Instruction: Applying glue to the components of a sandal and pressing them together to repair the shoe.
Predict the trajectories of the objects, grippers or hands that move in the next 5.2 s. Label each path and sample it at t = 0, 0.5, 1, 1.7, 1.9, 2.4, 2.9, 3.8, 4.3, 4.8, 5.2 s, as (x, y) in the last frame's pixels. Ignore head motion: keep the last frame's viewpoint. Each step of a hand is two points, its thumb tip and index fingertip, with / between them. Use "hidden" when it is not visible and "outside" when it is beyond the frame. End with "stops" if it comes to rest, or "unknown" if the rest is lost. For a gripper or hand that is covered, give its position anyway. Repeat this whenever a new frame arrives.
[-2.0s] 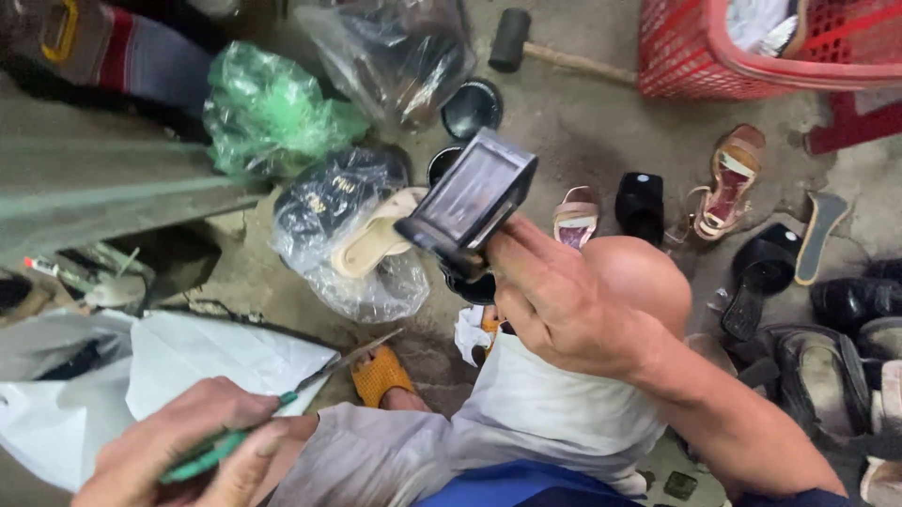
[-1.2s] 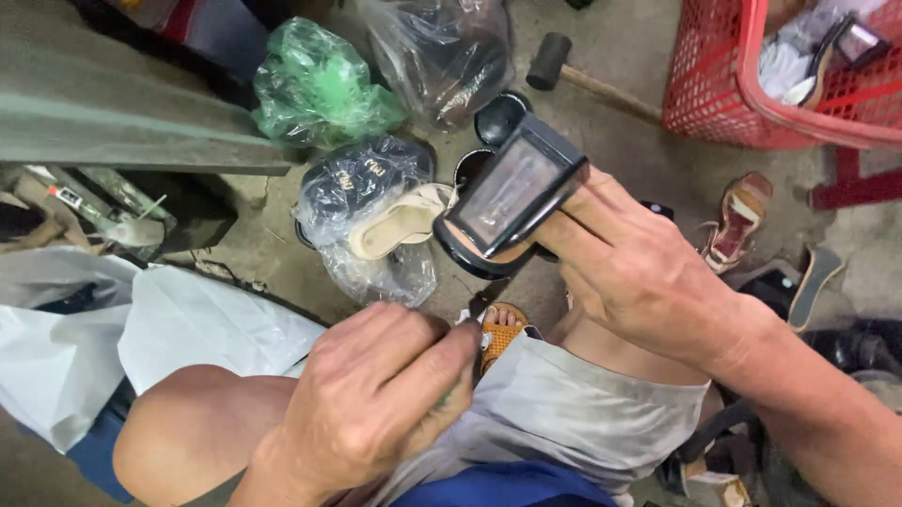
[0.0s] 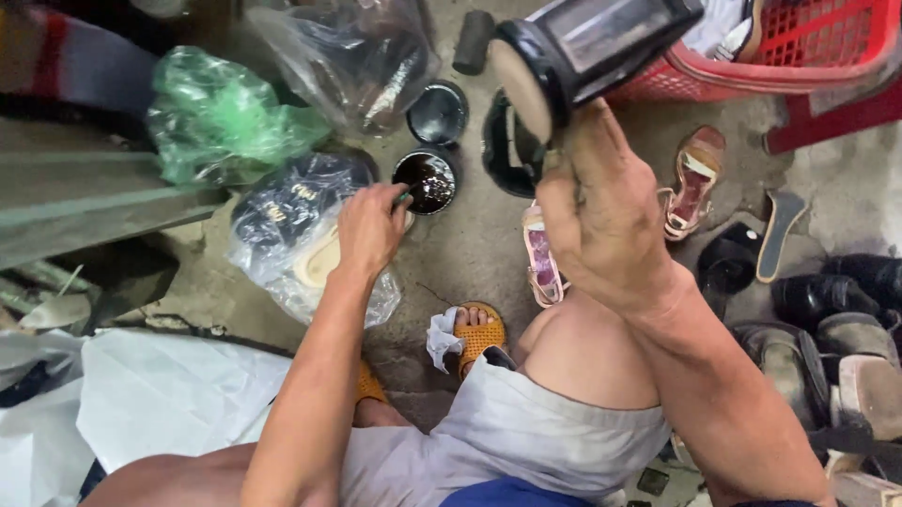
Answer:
black sandal with clear block heel: (557, 77) (539, 47) (548, 50) (510, 166) (485, 195) (497, 231) (539, 223) (482, 162) (424, 219) (388, 248) (399, 263)
green-handled scissor blade: (404, 194) (421, 179) (398, 195) (328, 263) (357, 280) hidden hidden (337, 295) (274, 351) (280, 307) (243, 315)
left hand: (406, 200)/(407, 187) (425, 202)/(422, 185) (427, 214)/(425, 187) (293, 263)/(309, 263) (346, 284)/(359, 267) (420, 324)/(436, 324) (453, 337)/(461, 304) (310, 293)/(321, 278) (245, 393)/(234, 347) (284, 313)/(282, 293) (216, 292)/(225, 294)
right hand: (565, 158)/(535, 116) (561, 114)/(533, 93) (563, 122)/(534, 58) (517, 181)/(482, 132) (510, 195)/(461, 163) (483, 242)/(465, 187) (539, 204)/(496, 115) (486, 223)/(448, 165) (483, 277)/(419, 256) (460, 301)/(415, 298) (457, 303)/(403, 307)

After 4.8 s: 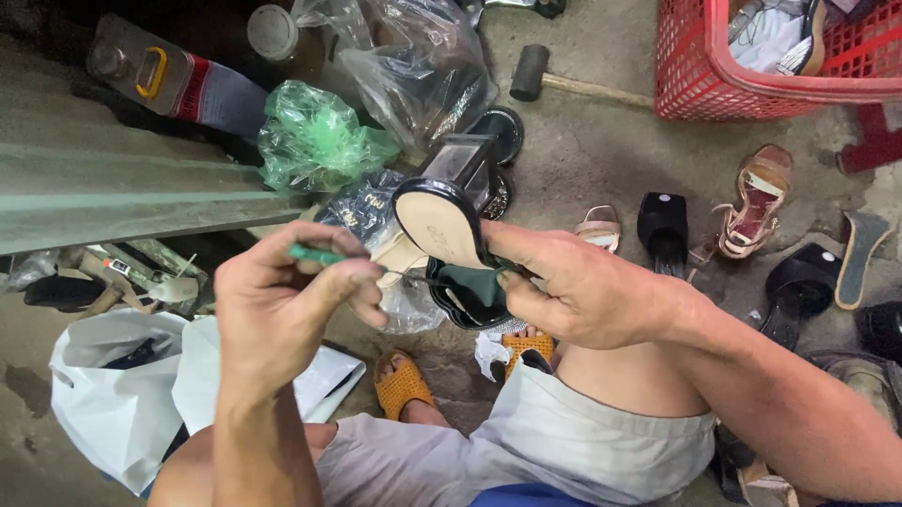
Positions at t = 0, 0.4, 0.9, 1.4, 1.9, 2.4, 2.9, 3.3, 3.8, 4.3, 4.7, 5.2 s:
black sandal with clear block heel: (451, 230) (459, 243) (462, 238) (444, 232) (445, 235) (444, 238) (444, 236) (449, 224) (532, 147) (580, 114) (565, 96) (551, 116)
green-handled scissor blade: (364, 266) (338, 266) (361, 241) (379, 292) (343, 277) (392, 294) (400, 286) (350, 283) (334, 224) (470, 201) (476, 200) (438, 193)
left hand: (367, 270)/(365, 256) (320, 246)/(326, 248) (331, 229)/(345, 233) (362, 292)/(364, 276) (335, 289)/(337, 276) (402, 313)/(396, 283) (412, 301)/(407, 277) (350, 289)/(353, 275) (311, 223)/(314, 223) (474, 204)/(471, 190) (475, 201)/(474, 188) (427, 199)/(428, 192)
right hand: (511, 279)/(471, 274) (509, 281)/(461, 281) (507, 273)/(447, 260) (505, 282)/(488, 277) (509, 279)/(489, 280) (503, 277)/(480, 276) (507, 276)/(459, 256) (517, 270)/(501, 271) (563, 212)/(529, 179) (604, 174)/(583, 152) (602, 167)/(561, 112) (597, 178)/(569, 155)

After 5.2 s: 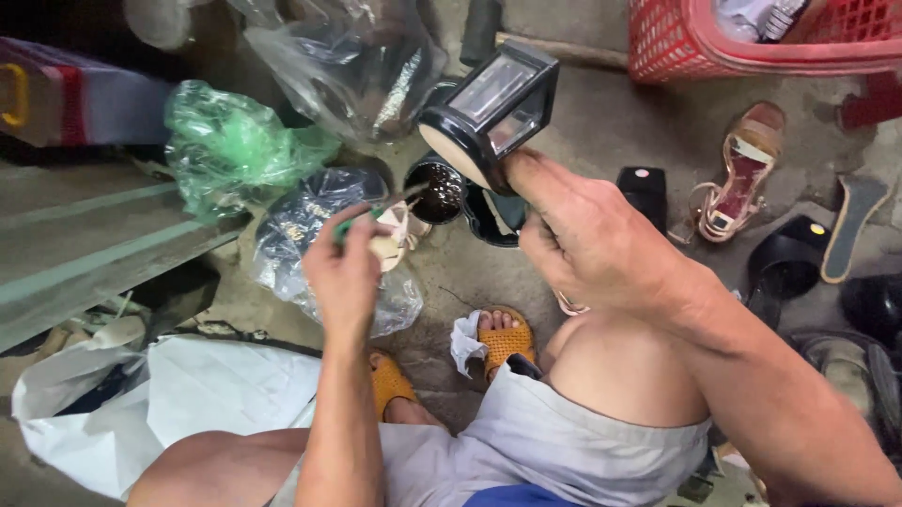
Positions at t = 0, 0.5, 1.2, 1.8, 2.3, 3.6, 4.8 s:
black sandal with clear block heel: (486, 141) (408, 258) (381, 313) (353, 321) (357, 323) (357, 314) (361, 282)
green-handled scissor blade: (381, 208) (253, 393) (264, 431) (250, 440) (262, 404) (279, 383) (298, 436)
left hand: (368, 220)/(370, 206) (197, 413)/(221, 387) (221, 442)/(243, 421) (226, 447)/(238, 434) (234, 420)/(255, 400) (284, 396)/(288, 380) (285, 449)/(295, 424)
right hand: (547, 213)/(511, 190) (489, 306)/(479, 315) (460, 358)/(450, 364) (439, 361)/(401, 359) (438, 365)/(402, 363) (434, 354)/(401, 352) (439, 331)/(396, 311)

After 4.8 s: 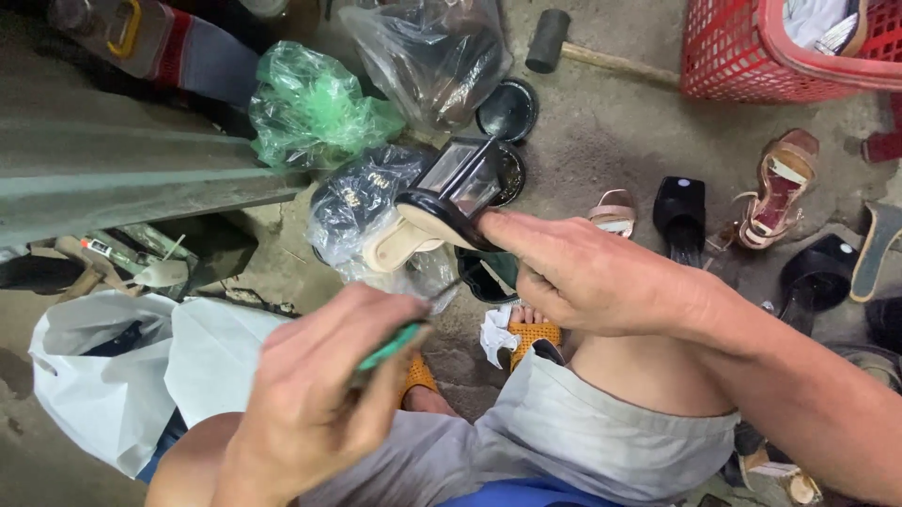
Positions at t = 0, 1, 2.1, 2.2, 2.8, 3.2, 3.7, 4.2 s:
black sandal with clear block heel: (459, 211) (578, 249) (682, 347) (674, 359) (556, 291) (560, 327) (526, 284) (522, 292)
green-handled scissor blade: (420, 317) (299, 446) (411, 369) (389, 360) (362, 330) (366, 351) (362, 328) (355, 331)
left hand: (401, 332)/(425, 300) (271, 462)/(273, 444) (394, 383)/(403, 355) (376, 375)/(384, 351) (346, 338)/(361, 328) (356, 349)/(376, 348) (348, 334)/(359, 326) (341, 328)/(361, 321)
right hand: (529, 265)/(487, 244) (626, 265)/(579, 178) (635, 403)/(658, 287) (634, 417)/(657, 298) (553, 358)/(552, 287) (545, 378)/(547, 310) (522, 339)/(511, 253) (511, 343)/(500, 258)

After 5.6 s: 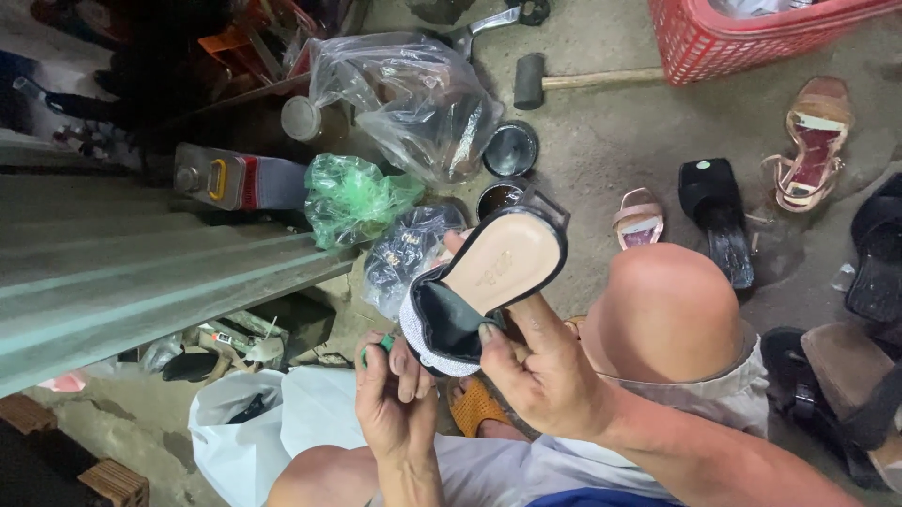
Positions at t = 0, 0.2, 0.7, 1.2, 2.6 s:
black sandal with clear block heel: (479, 286) (480, 291) (485, 281) (485, 266) (343, 336)
green-handled scissor blade: (383, 345) (391, 342) (392, 356) (408, 338) (267, 358)
left hand: (373, 350)/(378, 339) (382, 345)/(390, 339) (379, 360)/(388, 353) (392, 344)/(402, 340) (273, 334)/(290, 347)
right hand: (479, 328)/(461, 252) (480, 331)/(458, 257) (481, 325)/(458, 252) (480, 313)/(462, 238) (324, 420)/(343, 309)

